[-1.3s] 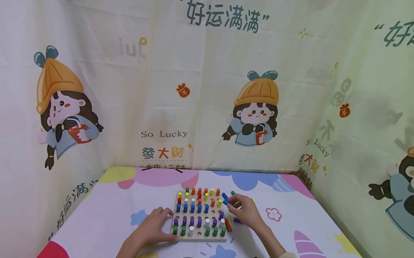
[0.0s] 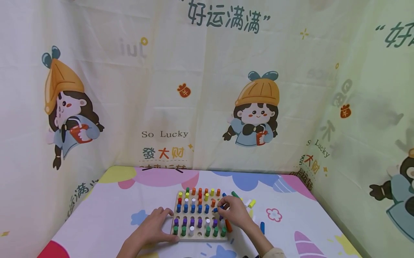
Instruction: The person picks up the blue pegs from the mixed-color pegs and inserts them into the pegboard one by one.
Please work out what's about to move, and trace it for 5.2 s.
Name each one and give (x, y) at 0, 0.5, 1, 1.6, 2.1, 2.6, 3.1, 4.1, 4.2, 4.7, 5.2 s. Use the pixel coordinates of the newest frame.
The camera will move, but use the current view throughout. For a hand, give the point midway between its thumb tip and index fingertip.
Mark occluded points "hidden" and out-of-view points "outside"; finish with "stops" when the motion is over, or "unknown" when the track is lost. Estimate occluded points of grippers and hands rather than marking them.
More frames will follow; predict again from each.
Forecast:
right hand: (217, 212) (215, 212) (213, 210) (216, 209) (222, 206) (225, 206) (227, 205) stops

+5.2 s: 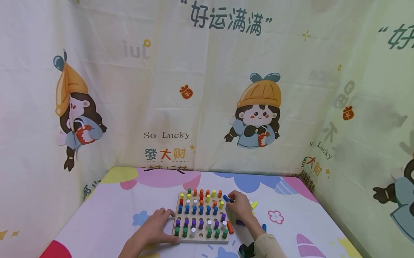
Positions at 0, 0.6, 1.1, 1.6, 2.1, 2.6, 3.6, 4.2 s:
blue peg: (226, 199) (227, 198) (228, 198) (228, 201) (228, 205) (226, 209) (222, 212) (222, 211)
right hand: (228, 203) (228, 202) (230, 204) (230, 206) (230, 210) (228, 215) stops

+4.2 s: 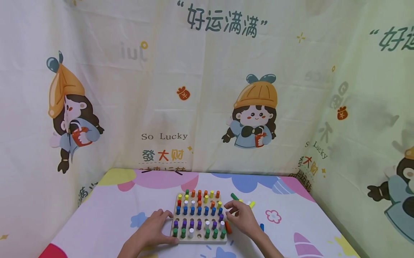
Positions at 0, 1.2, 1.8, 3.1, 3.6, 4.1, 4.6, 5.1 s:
right hand: (224, 214) (239, 223) (249, 226) (262, 232) (260, 233) (263, 235) (263, 233) (259, 229)

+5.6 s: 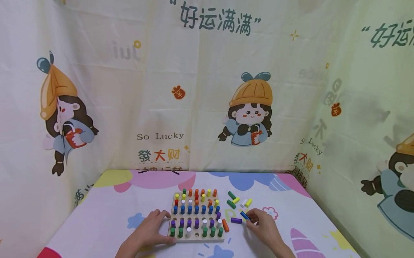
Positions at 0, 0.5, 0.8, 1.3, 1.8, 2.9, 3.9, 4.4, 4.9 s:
blue peg: (245, 216) (237, 211) (231, 210) (223, 207) (215, 208) (199, 209) (189, 210) (184, 212) (180, 214)
right hand: (247, 223) (239, 218) (233, 216) (225, 214) (216, 214) (199, 214) (190, 214) (185, 216) (181, 217)

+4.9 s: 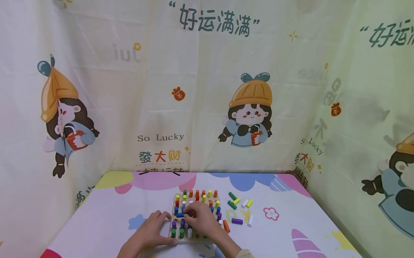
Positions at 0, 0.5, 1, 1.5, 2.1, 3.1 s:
right hand: (181, 218) (177, 219) (175, 218) (174, 217) (175, 217) (204, 218)

